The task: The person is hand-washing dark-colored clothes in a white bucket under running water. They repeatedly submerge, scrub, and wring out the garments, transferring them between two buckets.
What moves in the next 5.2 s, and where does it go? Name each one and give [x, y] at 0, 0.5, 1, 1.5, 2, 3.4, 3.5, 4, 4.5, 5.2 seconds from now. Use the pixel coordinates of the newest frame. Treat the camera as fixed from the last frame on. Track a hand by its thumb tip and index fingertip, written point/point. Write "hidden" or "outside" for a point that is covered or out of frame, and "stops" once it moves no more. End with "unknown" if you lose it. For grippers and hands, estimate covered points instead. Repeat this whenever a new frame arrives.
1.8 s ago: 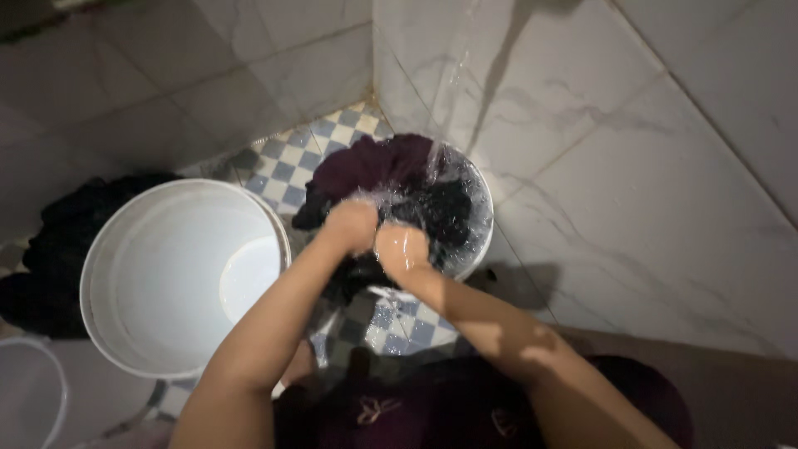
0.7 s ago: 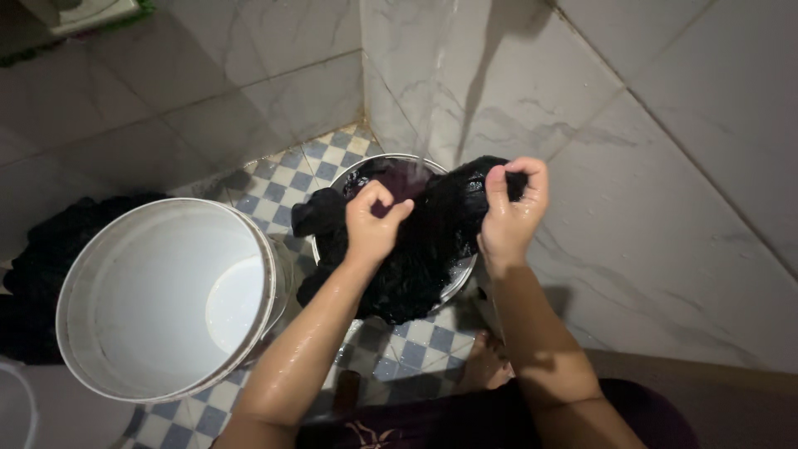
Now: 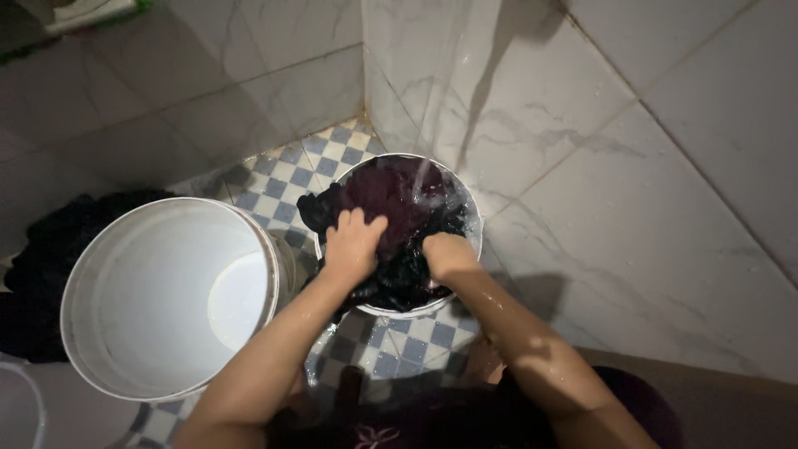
small black garment: [418, 259] [449, 216] [397, 203] [395, 183] [390, 195] [404, 221] [416, 211] [438, 207] [450, 162] [398, 192]
maroon garment: [389, 197] [386, 176] [350, 202] stops
left hand: [369, 251]/[382, 226] [387, 239]/[376, 183] [367, 162]/[414, 171] [368, 155]/[395, 161] [361, 186]/[343, 181] [388, 161]/[414, 162] [374, 157]/[397, 157] [427, 178]/[423, 188] [412, 166]/[394, 147] [384, 171]/[386, 170]
right hand: [437, 273]/[436, 256] [464, 200]/[476, 185] [397, 216]/[395, 191] [399, 176]/[407, 188] [451, 188]/[462, 164] [404, 238]/[398, 219] [381, 257]/[389, 244] [448, 174]/[456, 155] [440, 181]/[461, 150] [378, 206]/[392, 187]

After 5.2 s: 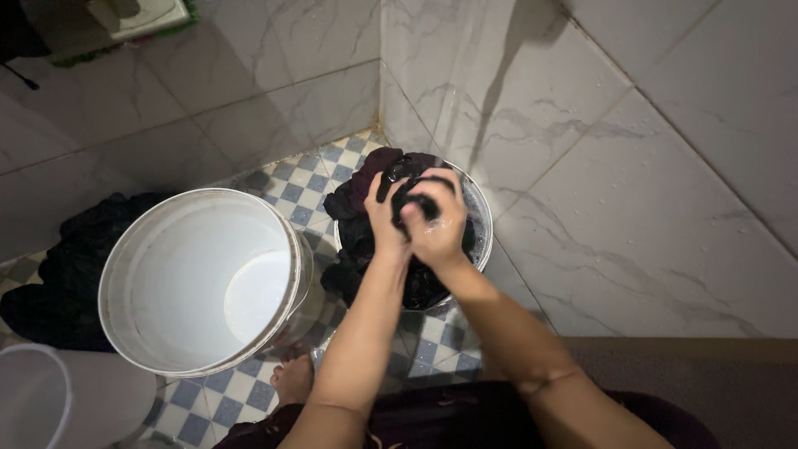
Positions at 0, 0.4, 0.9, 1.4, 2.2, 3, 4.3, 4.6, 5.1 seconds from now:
small black garment: [415, 202] [441, 197] [296, 228] [317, 253] stops
large black garment: hidden hidden [435, 252] [435, 252] [438, 231] [415, 259] [436, 207] [423, 266] [413, 252]
left hand: [404, 180]/[406, 179] [439, 195]/[425, 189] [272, 211]/[263, 207] [285, 254]/[285, 245] [432, 217]/[417, 185] [433, 239]/[419, 192] [349, 181]/[337, 163] [406, 290]/[412, 208] [423, 273]/[418, 198]
right hand: [402, 206]/[414, 191] [457, 165]/[436, 174] [321, 197]/[327, 182] [311, 257]/[295, 210] [461, 203]/[457, 167] [443, 256]/[430, 208] [549, 166]/[570, 150] [437, 250]/[421, 215] [416, 240]/[421, 205]

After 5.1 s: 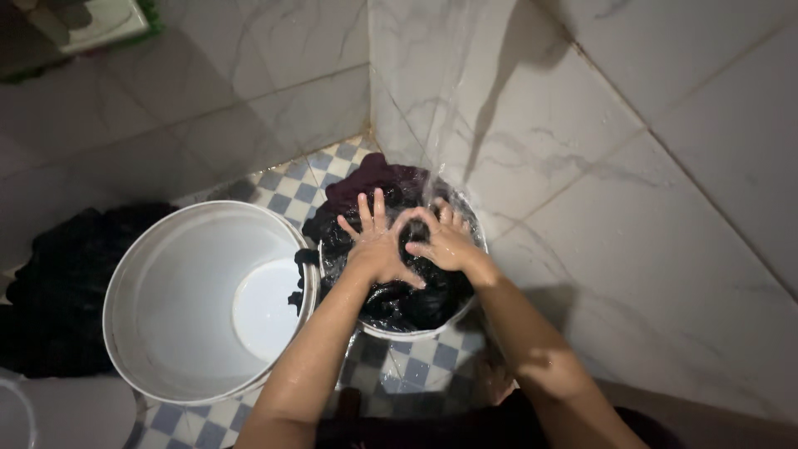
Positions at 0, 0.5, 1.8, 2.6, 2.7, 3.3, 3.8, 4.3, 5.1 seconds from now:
large black garment: [409, 262] [416, 262] [410, 250] [410, 247] [409, 248] [416, 213] [405, 267] [406, 257] [411, 247]
left hand: [418, 291]/[413, 211] [422, 282]/[403, 219] [417, 308]/[415, 218] [420, 280]/[410, 217] [414, 284]/[401, 227] [366, 201]/[357, 163] [402, 320]/[405, 219] [410, 293]/[403, 212] [384, 231]/[363, 231]
right hand: [412, 253]/[417, 215] [426, 250]/[441, 216] [402, 269]/[421, 221] [411, 256]/[428, 211] [415, 262]/[431, 221] [520, 239]/[541, 220] [419, 299]/[408, 230] [442, 257]/[412, 217] [444, 216]/[451, 194]

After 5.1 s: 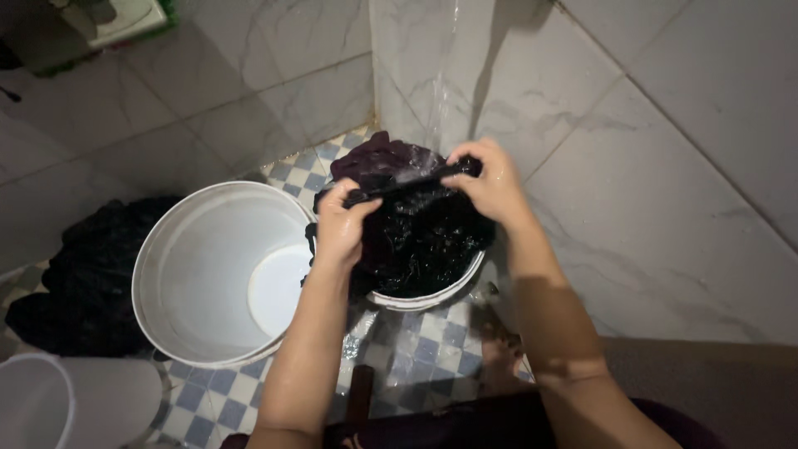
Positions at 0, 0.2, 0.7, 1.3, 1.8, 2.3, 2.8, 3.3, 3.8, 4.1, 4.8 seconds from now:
large black garment: [411, 218] [413, 194] [419, 264] [424, 239] [409, 211] [414, 231] [416, 228] [449, 180] [381, 176] [426, 189] [379, 233]
left hand: [384, 198]/[364, 198] [356, 187]/[338, 179] [400, 294]/[398, 232] [423, 254]/[413, 204] [356, 193]/[358, 172] [400, 285]/[406, 226] [415, 268]/[413, 204] [434, 232]/[396, 160] [365, 145]/[377, 132] [410, 174]/[420, 170] [355, 178]/[381, 165]
right hand: [442, 182]/[448, 160] [533, 152]/[521, 144] [446, 276]/[418, 228] [442, 230]/[423, 206] [465, 168]/[450, 149] [436, 247]/[423, 206] [427, 221]/[428, 190] [504, 150]/[483, 135] [447, 239]/[456, 168] [423, 207]/[423, 184] [448, 209]/[424, 214]

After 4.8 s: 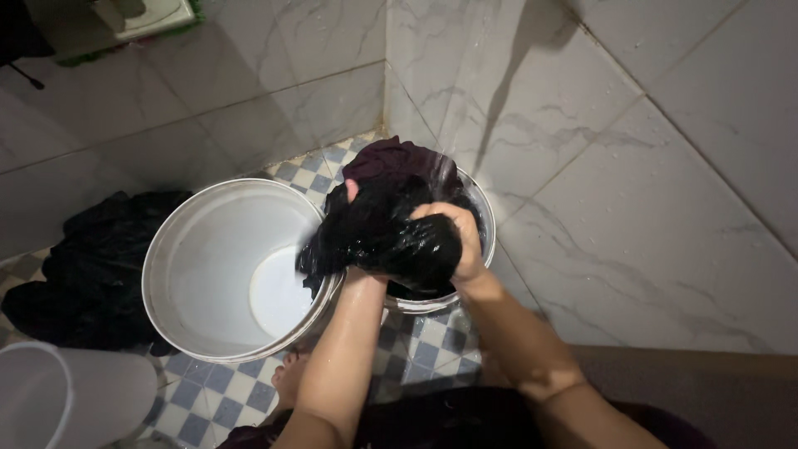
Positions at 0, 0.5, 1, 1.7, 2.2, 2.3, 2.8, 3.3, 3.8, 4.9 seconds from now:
small black garment: [315, 254] [315, 254] [315, 254] [315, 254] [301, 249] [331, 244] [316, 250] stops
large black garment: [387, 237] [439, 205] [439, 215] [373, 206] [269, 303] stops
black garment: hidden hidden hidden [409, 267] [409, 267] [409, 267] [418, 256] [432, 206] [433, 244] [429, 227]
left hand: [363, 185]/[388, 173] [377, 195]/[414, 182] [444, 232]/[436, 216] [385, 233]/[374, 197] [296, 268]/[275, 252] [321, 259]/[301, 235] [417, 273]/[394, 226] [350, 173]/[356, 174] [409, 266]/[423, 228] [333, 206]/[323, 186]
right hand: [454, 216]/[431, 220] [511, 210]/[476, 162] [484, 169]/[451, 174] [389, 190]/[406, 172] [304, 271]/[302, 246] [339, 223]/[348, 211] [421, 232]/[435, 203] [530, 131]/[531, 137] [439, 276]/[446, 226] [515, 165]/[519, 170]

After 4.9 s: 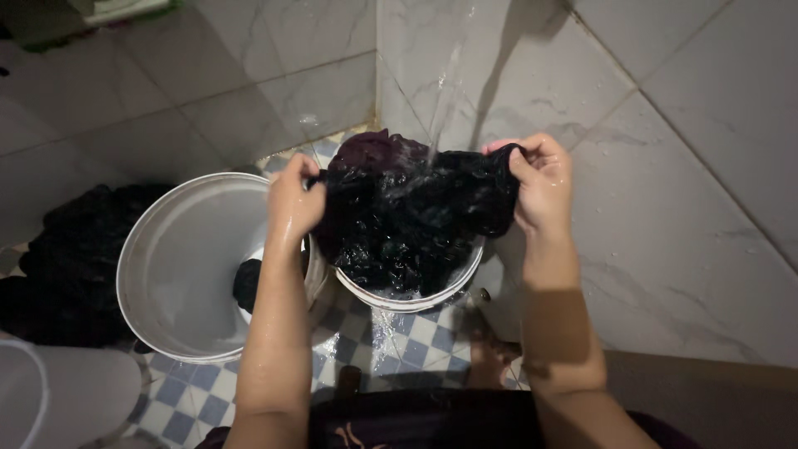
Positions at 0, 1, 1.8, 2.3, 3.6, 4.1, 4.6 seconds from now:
black garment: [418, 206] [409, 190] [423, 230] [413, 241] [420, 237] [410, 237] [419, 244]
left hand: [326, 191]/[316, 171] [327, 166]/[317, 146] [394, 263]/[391, 200] [392, 290]/[403, 225] [385, 246]/[390, 209] [409, 290]/[405, 231] [423, 281]/[411, 220]
right hand: [508, 150]/[511, 155] [515, 171]/[509, 137] [427, 226]/[412, 202] [414, 273]/[401, 243] [443, 218]/[436, 201] [442, 255]/[419, 225] [435, 247]/[418, 226]

